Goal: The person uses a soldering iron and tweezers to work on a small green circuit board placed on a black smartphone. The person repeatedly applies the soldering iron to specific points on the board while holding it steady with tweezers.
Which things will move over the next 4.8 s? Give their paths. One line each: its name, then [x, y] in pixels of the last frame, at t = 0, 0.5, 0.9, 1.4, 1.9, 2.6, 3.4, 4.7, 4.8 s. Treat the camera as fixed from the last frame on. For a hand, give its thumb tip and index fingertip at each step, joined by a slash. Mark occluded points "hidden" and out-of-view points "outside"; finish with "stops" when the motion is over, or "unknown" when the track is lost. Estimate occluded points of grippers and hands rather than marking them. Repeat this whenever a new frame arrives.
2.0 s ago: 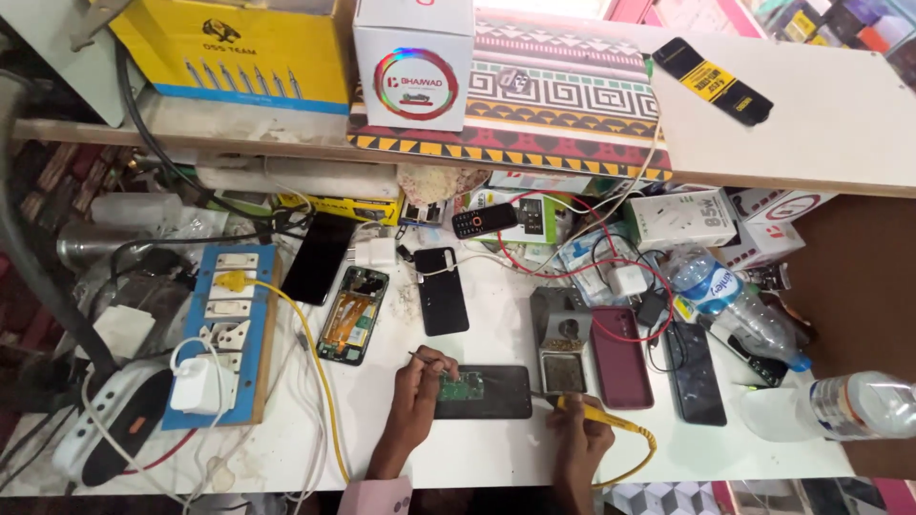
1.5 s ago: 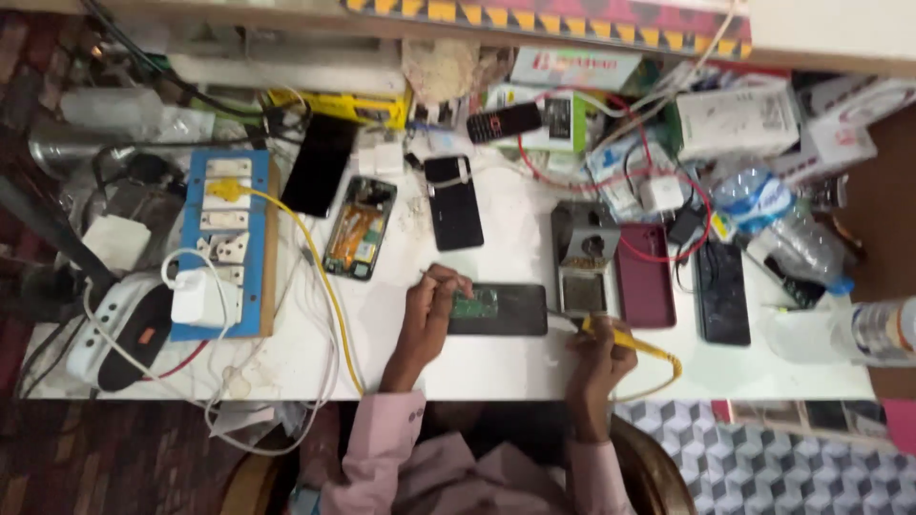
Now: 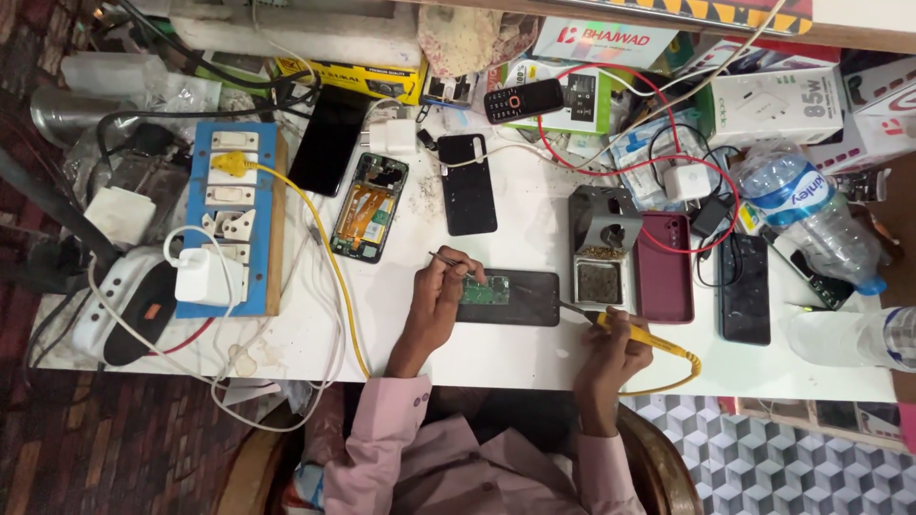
right hand: [625, 315]/[608, 315] [616, 309]/[602, 313] [627, 315]/[612, 312] [638, 316]/[611, 313] [618, 311]/[601, 317] [622, 309]/[605, 315] [620, 314]/[604, 316] [615, 304]/[586, 320] [617, 308]/[595, 313]

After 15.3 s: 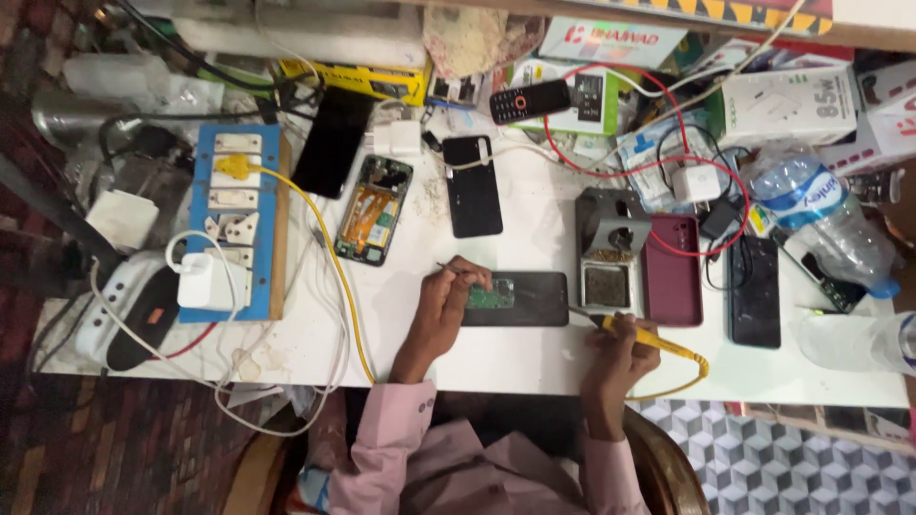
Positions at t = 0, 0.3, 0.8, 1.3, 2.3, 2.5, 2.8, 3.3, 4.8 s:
right hand: [631, 317]/[620, 322] [626, 315]/[615, 320] [630, 316]/[619, 324] [623, 315]/[612, 320] [624, 314]/[611, 318] [626, 314]/[613, 319] [623, 315]/[611, 319] [627, 315]/[614, 320] [650, 322]/[631, 330]

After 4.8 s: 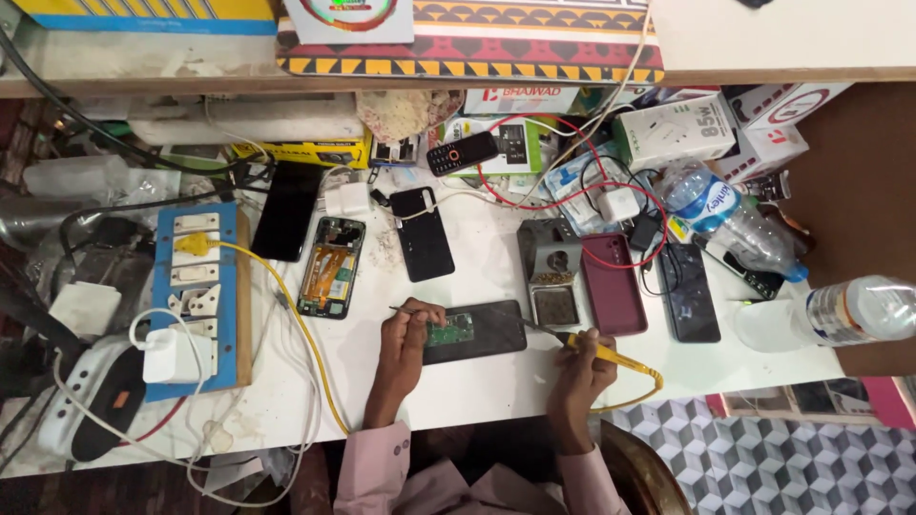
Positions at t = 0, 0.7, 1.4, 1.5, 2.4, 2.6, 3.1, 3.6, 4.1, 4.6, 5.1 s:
yellow soldering iron: [587, 346] [580, 343] [572, 341] stops
right hand: [595, 333]/[582, 344] [587, 329]/[574, 340] [576, 326]/[566, 338] [574, 326]/[563, 337] [575, 326]/[567, 337] [581, 328]/[571, 335] [578, 326]/[570, 338] [571, 324]/[566, 334] [580, 326]/[572, 338] [576, 327]/[566, 336] [574, 326]/[564, 338]

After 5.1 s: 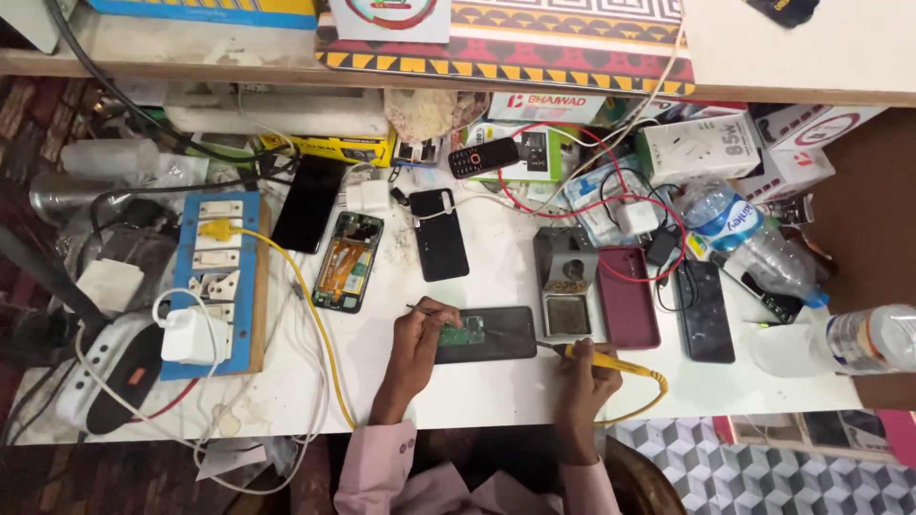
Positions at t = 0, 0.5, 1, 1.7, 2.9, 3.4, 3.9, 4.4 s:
right hand: [587, 340]/[576, 351] [586, 341]/[572, 351] [597, 346]/[588, 352] [580, 337]/[577, 349] [579, 336]/[568, 347] [578, 336]/[557, 358] [579, 334]/[567, 343] [576, 332]/[567, 346]

